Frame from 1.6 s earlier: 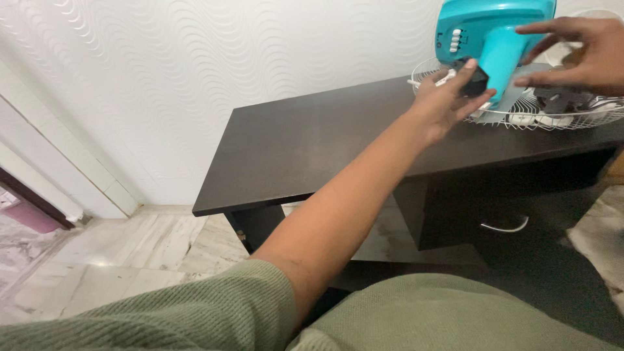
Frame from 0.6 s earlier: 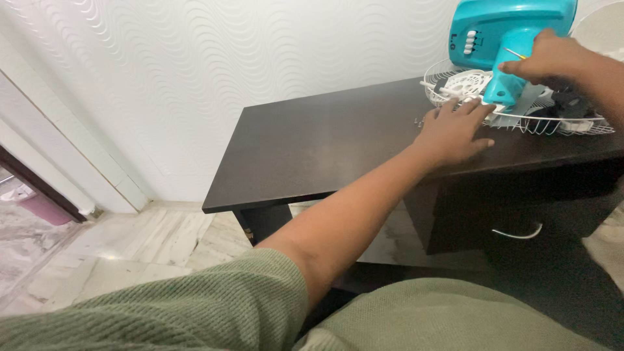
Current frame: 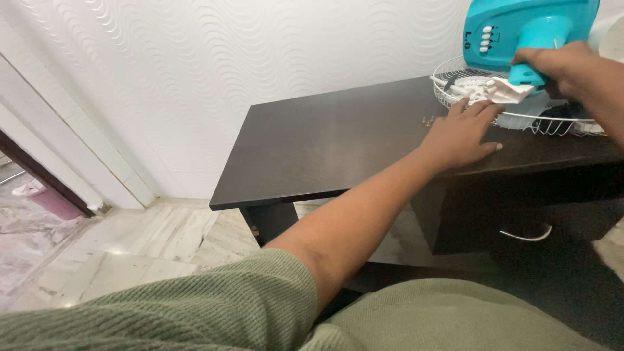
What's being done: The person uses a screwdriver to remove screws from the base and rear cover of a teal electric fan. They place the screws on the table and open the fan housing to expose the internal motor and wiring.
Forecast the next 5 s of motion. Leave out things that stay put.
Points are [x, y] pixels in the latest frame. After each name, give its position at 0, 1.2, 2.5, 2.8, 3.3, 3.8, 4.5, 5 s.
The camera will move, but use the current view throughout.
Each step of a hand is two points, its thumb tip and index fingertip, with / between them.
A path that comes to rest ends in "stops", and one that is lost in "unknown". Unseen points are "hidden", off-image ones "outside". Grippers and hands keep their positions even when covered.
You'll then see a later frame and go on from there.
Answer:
teal fan base with stand: [531, 37] [427, 35] [287, 72] [281, 83] [280, 84] [281, 78] stops
yellow screwdriver: [557, 45] hidden [382, 94] [399, 94] [378, 112] [387, 112] stops
white plastic neck bracket: [502, 92] [460, 84] [360, 107] [367, 109] [362, 119] [359, 126] stops
left hand: [498, 150]/[500, 106] [413, 64]/[413, 68] [328, 83]/[328, 76] [339, 89]/[332, 85] [340, 93]/[320, 90] [343, 95]/[322, 92] [345, 97]/[326, 93] [346, 96]/[328, 91]
right hand: [517, 63]/[548, 64] [454, 53]/[467, 68] [368, 98]/[362, 102] [382, 96]/[386, 96] [377, 120]/[380, 103] [380, 116]/[380, 108] [384, 111]/[385, 108] [384, 109]/[385, 111]

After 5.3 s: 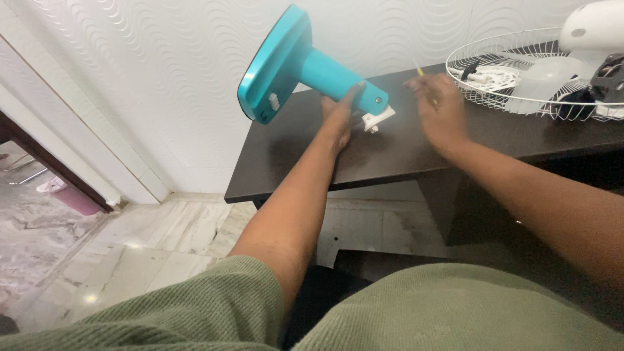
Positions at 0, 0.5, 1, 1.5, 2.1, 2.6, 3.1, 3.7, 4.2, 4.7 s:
teal fan base with stand: [297, 68] [319, 68] [314, 74] [306, 80] [309, 74] [313, 72] [312, 75] [304, 91] [306, 70] [301, 76]
yellow screwdriver: [422, 76] [400, 76] [433, 71] [422, 71] [412, 78] [414, 83] [406, 78] [400, 82] [409, 78] [411, 91]
white plastic neck bracket: [377, 119] [374, 121] [395, 115] [399, 101] [402, 103] [405, 106] [404, 109] [391, 115] [396, 101] [394, 117]
left hand: [362, 84]/[343, 82] [366, 83]/[370, 90] [365, 85]/[366, 90] [363, 83]/[363, 91] [366, 84]/[366, 90] [366, 87]/[356, 84] [351, 76]/[360, 85] [329, 104]/[335, 79] [343, 81]/[347, 76] [357, 81]/[350, 76]
right hand: [410, 83]/[410, 84] [376, 122]/[388, 97] [421, 97]/[414, 88] [394, 110]/[408, 86] [386, 116]/[403, 87] [394, 119]/[405, 83] [389, 122]/[402, 95] [380, 126]/[397, 101] [388, 112]/[399, 92] [394, 101]/[396, 92]

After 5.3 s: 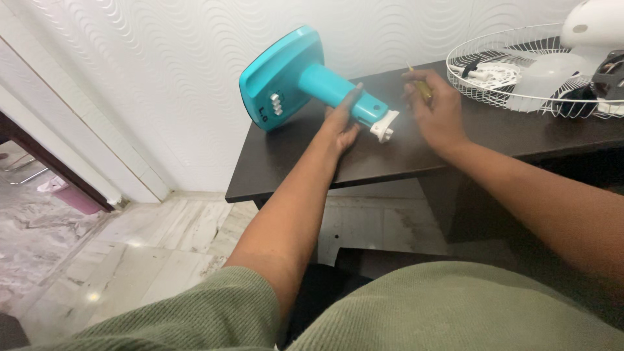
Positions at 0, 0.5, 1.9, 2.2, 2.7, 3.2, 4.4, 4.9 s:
teal fan base with stand: [302, 80] [327, 73] [324, 73] [324, 74] [328, 72] [328, 72] [327, 72] [324, 66]
yellow screwdriver: [420, 86] [416, 76] [379, 82] [380, 82] [384, 81] [384, 83] [383, 83] [430, 79]
white plastic neck bracket: [384, 127] [379, 135] [384, 133] [385, 133] [387, 133] [387, 134] [386, 134] [371, 134]
left hand: [361, 88]/[347, 87] [367, 85]/[372, 89] [369, 85]/[372, 91] [370, 89]/[371, 95] [377, 91]/[329, 88] [377, 91]/[331, 85] [376, 92]/[330, 89] [355, 85]/[330, 77]
right hand: [408, 87]/[406, 77] [401, 80]/[402, 76] [380, 59]/[377, 49] [379, 58]/[377, 45] [381, 56]/[378, 50] [383, 61]/[384, 51] [378, 63]/[378, 51] [427, 42]/[410, 33]

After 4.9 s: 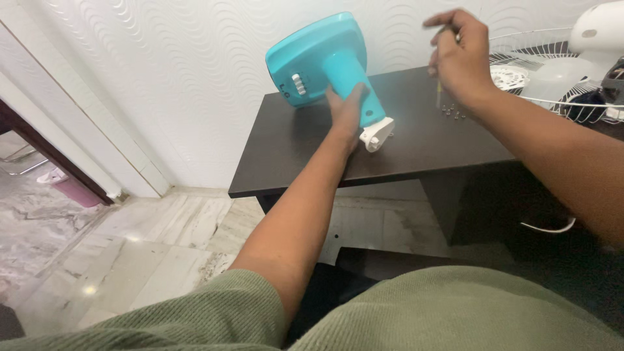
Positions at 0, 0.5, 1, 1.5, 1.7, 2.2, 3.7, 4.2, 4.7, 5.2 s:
yellow screwdriver: [440, 80] hidden hidden hidden [449, 144] [443, 147] hidden hidden hidden hidden
white plastic neck bracket: [376, 135] [368, 136] [370, 139] [387, 132] [399, 125] [402, 129] [392, 123] [396, 117] [395, 118] [395, 122]
small metal nut: hidden [390, 136] [431, 120] hidden hidden hidden hidden [429, 117] stops
metal pivot bolt: hidden hidden hidden hidden hidden hidden [389, 97] [389, 93] [388, 97] [405, 99]
left hand: [363, 84]/[337, 76] [361, 90]/[340, 79] [366, 92]/[343, 81] [371, 88]/[349, 78] [376, 86]/[370, 84] [389, 94]/[371, 90] [381, 95]/[386, 101] [379, 95]/[383, 101] [378, 93]/[384, 100] [383, 95]/[386, 102]
right hand: [438, 43]/[421, 33] [392, 137]/[393, 132] [435, 120]/[435, 113] [400, 95]/[403, 116] [397, 99]/[392, 113] [405, 98]/[403, 114] [386, 112]/[397, 95] [388, 98]/[397, 93] [394, 99]/[394, 90] [394, 108]/[407, 96]

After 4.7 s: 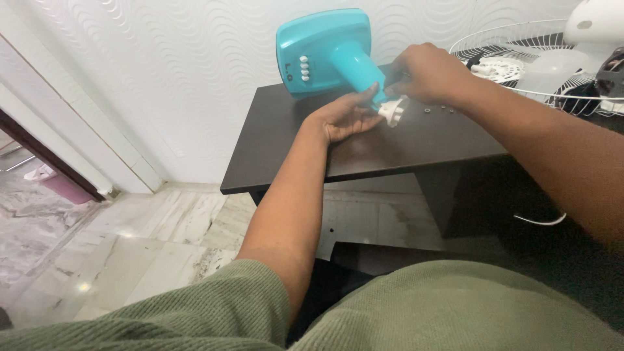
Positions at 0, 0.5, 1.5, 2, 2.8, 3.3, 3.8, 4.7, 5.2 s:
teal fan base with stand: [336, 56] [338, 55] [340, 57] [339, 56] [335, 57] [331, 59] [320, 28] [362, 80] [342, 69]
yellow screwdriver: hidden hidden [445, 84] [464, 93] [501, 110] [514, 80] [489, 96] [437, 130] [407, 108]
white plastic neck bracket: [392, 111] [392, 116] [396, 112] [395, 110] [435, 100] [519, 92] stops
metal pivot bolt: [385, 90] [402, 92] [432, 96] hidden hidden [437, 103] [437, 103] hidden hidden
left hand: [375, 86]/[381, 93] [380, 89]/[383, 96] [380, 89]/[382, 95] [379, 87]/[386, 91] [373, 81]/[379, 88] [372, 87]/[373, 94] [370, 83]/[358, 79] [302, 55]/[313, 70] [331, 80]/[312, 75]
right hand: [391, 92]/[391, 83] [391, 101]/[404, 89] [440, 97]/[437, 92] [409, 78]/[416, 90] [441, 92]/[439, 92] [524, 74]/[531, 67] [446, 39]/[451, 43] [395, 84]/[408, 75] [405, 89]/[400, 66]

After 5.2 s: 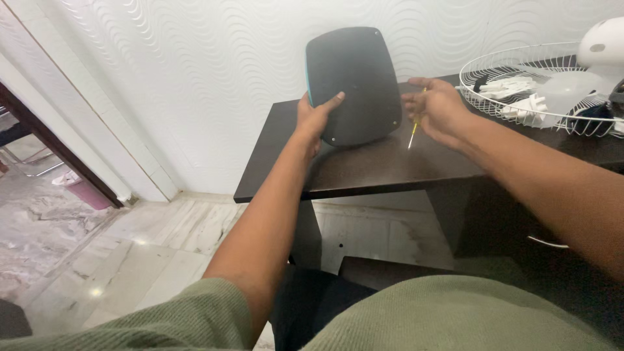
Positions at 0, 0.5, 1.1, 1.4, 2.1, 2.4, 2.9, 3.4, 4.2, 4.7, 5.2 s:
teal fan base with stand: [353, 86] [348, 78] [357, 79] [360, 78] [367, 76] stops
yellow screwdriver: [416, 124] [395, 131] [405, 115] [399, 121] [396, 129] [397, 127] [395, 132] [385, 135] stops
left hand: [342, 95]/[324, 90] [340, 90]/[323, 81] [347, 95]/[337, 92] [345, 91]/[347, 90] [362, 99]/[359, 98] [363, 100]/[358, 103] stops
right hand: [414, 106]/[410, 83] [394, 128]/[402, 124] [408, 119]/[411, 113] [400, 125]/[399, 113] [390, 131]/[389, 128] [391, 129]/[388, 124] [389, 128]/[399, 132] [385, 140]/[388, 134] stops

